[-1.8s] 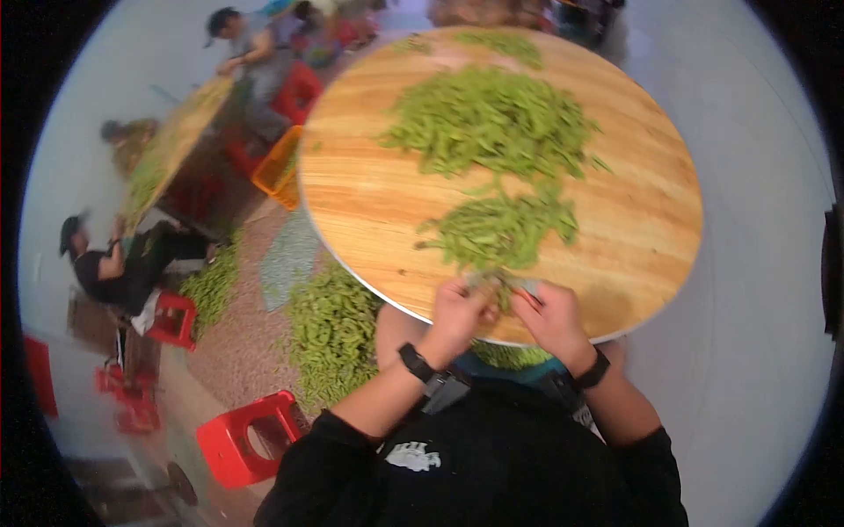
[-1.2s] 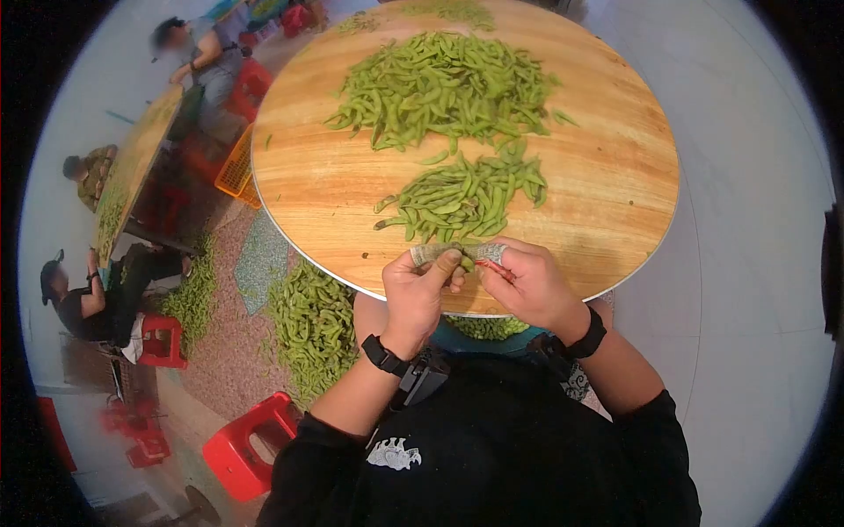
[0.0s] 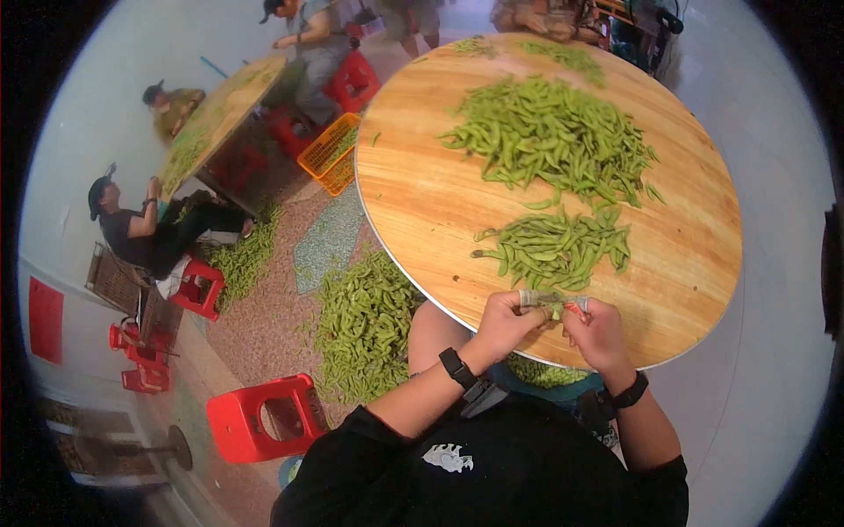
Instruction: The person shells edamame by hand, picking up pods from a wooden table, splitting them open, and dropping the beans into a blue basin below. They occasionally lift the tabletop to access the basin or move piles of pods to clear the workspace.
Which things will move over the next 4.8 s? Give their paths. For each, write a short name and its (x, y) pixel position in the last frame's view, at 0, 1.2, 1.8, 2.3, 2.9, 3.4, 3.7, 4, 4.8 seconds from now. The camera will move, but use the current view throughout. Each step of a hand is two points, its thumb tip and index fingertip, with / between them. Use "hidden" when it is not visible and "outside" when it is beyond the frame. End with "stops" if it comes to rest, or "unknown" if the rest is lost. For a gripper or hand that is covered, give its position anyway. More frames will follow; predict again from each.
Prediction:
green edamame pod: (555, 310) (528, 302) (554, 332) (562, 325) (571, 313) (566, 314) (552, 312) (546, 327) (518, 348)
left hand: (547, 313)/(554, 302) (517, 305)/(529, 294) (534, 325)/(557, 313) (557, 326)/(557, 321) (563, 322)/(563, 309) (555, 322)/(554, 311) (543, 314)/(545, 311) (537, 311)/(545, 315) (515, 348)/(517, 343)
right hand: (562, 320)/(569, 325) (563, 397)/(568, 383) (571, 345)/(572, 326) (577, 336)/(578, 323) (581, 317)/(576, 312) (572, 324)/(573, 319) (565, 326)/(575, 327) (557, 341)/(570, 344) (575, 380)/(578, 381)

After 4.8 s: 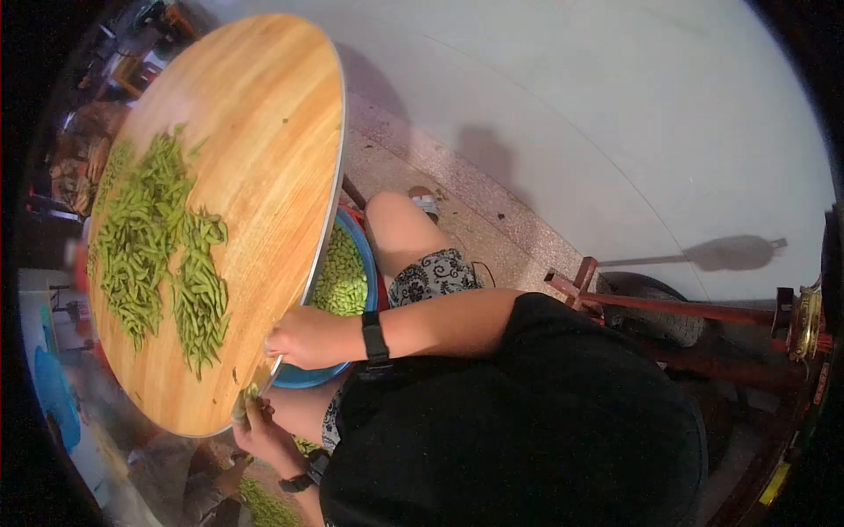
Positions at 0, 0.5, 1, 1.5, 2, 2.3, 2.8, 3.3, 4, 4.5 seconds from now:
green edamame pod: hidden hidden hidden (202, 359) (198, 360) (201, 365) (229, 382) (219, 370) (232, 360) (230, 318)
left hand: (247, 398)/(246, 392) (243, 467)/(235, 460) (220, 457)/(210, 457) (194, 370)/(194, 359) (187, 372)/(189, 360) (188, 377)/(188, 366) (217, 388)/(215, 377) (220, 373)/(216, 369) (236, 359)/(239, 358) (229, 324)/(238, 324)
right hand: (281, 355)/(285, 350) (266, 313)/(268, 304) (207, 257)/(206, 256) (199, 349)/(216, 357) (211, 357)/(223, 346) (217, 360)/(233, 350) (230, 365)/(240, 377) (225, 354)/(236, 361) (238, 357)/(220, 351) (239, 313)/(226, 304)

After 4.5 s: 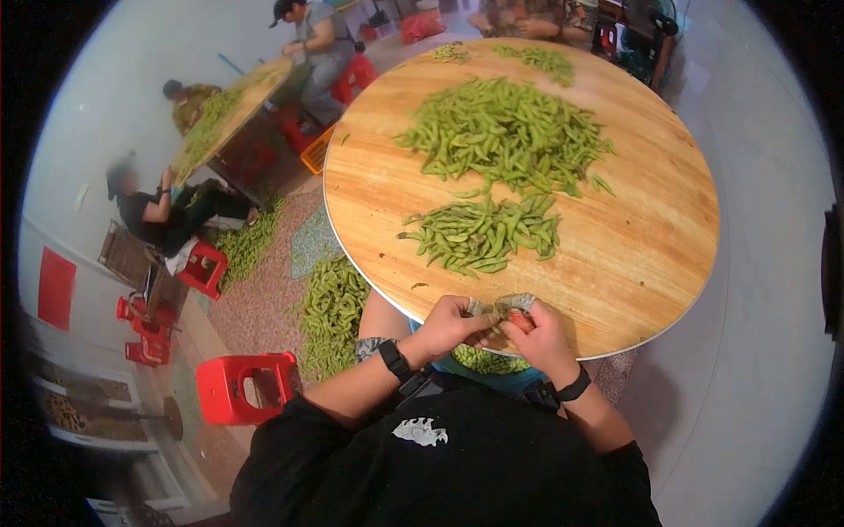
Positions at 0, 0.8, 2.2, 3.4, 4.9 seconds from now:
green edamame pod: (497, 314) (436, 347) (443, 319) hidden hidden
left hand: (493, 315)/(492, 322) (432, 347)/(444, 344) (436, 324)/(441, 317) (379, 288)/(382, 272) (396, 280)/(406, 281)
right hand: (504, 323)/(508, 308) (448, 357)/(447, 346) (441, 337)/(454, 329) (461, 276)/(466, 272) unknown

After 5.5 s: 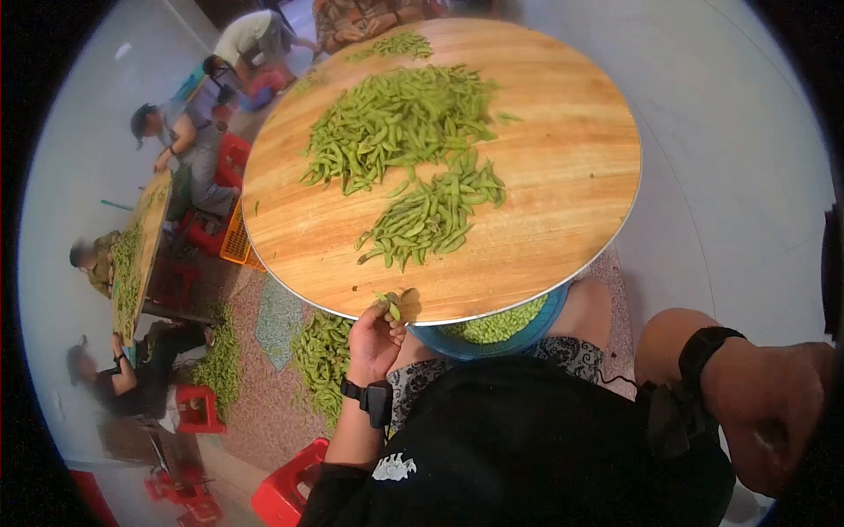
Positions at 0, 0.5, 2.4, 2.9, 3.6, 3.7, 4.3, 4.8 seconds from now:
green edamame pod: (392, 308) (396, 311) hidden (456, 287) (460, 299) (463, 307) (464, 309) hidden

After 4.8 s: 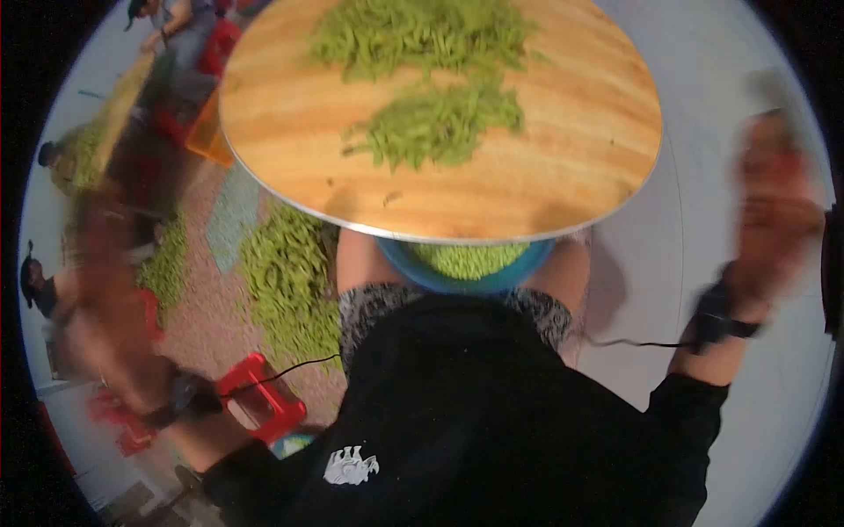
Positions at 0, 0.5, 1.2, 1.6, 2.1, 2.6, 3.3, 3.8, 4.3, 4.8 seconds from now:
green edamame pod: hidden hidden hidden hidden hidden hidden hidden (658, 218) (457, 198) (475, 192)
left hand: (99, 271)/(95, 216) (177, 526)/(154, 509) (352, 416)/(341, 413) (260, 414)/(248, 412) (133, 319)/(124, 319) (397, 228)/(396, 195) (384, 203)/(389, 191) (301, 268)/(302, 260) (463, 211)/(466, 199) (464, 175)/(462, 175)

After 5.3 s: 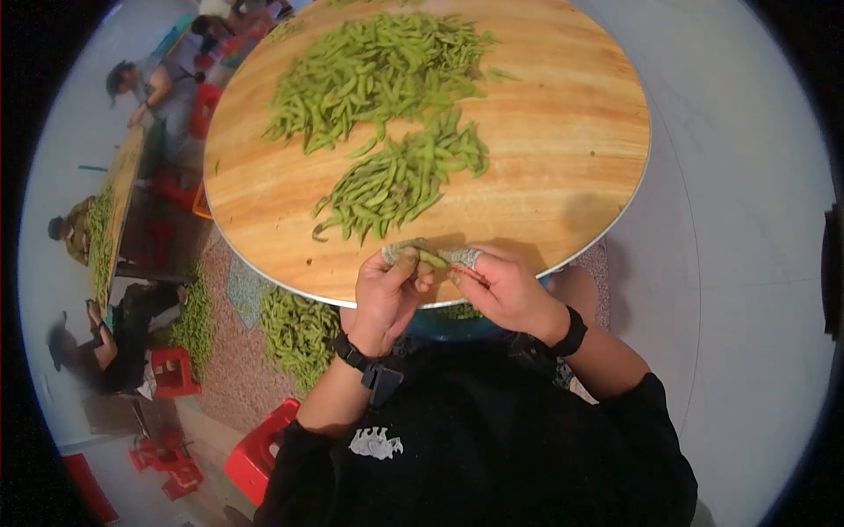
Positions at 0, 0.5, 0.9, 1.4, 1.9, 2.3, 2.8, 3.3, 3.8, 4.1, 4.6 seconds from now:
green edamame pod: (433, 260) (425, 305) (432, 292) (434, 297) (426, 293) (409, 290) (336, 299) (365, 285) hidden hidden hidden
green edamame pod: hidden hidden hidden hidden hidden hidden hidden hidden (422, 226) (429, 260) (433, 279)
left hand: (408, 250)/(421, 243) (403, 290)/(412, 284) (435, 296)/(436, 286) (426, 290)/(437, 289) (425, 296)/(430, 298) (409, 289)/(414, 290) (324, 297)/(337, 276) (355, 293)/(369, 268) (399, 252)/(410, 249) (406, 253)/(421, 247) (420, 275)/(432, 266)
right hand: (463, 277)/(454, 267) (440, 305)/(452, 315) (456, 292)/(464, 300) (450, 309)/(452, 297) (438, 307)/(447, 291) (455, 315)/(461, 302) (471, 327)/(473, 322) (422, 271)/(427, 262) (443, 229)/(449, 224) (461, 277)/(465, 279) (466, 301)/(480, 300)

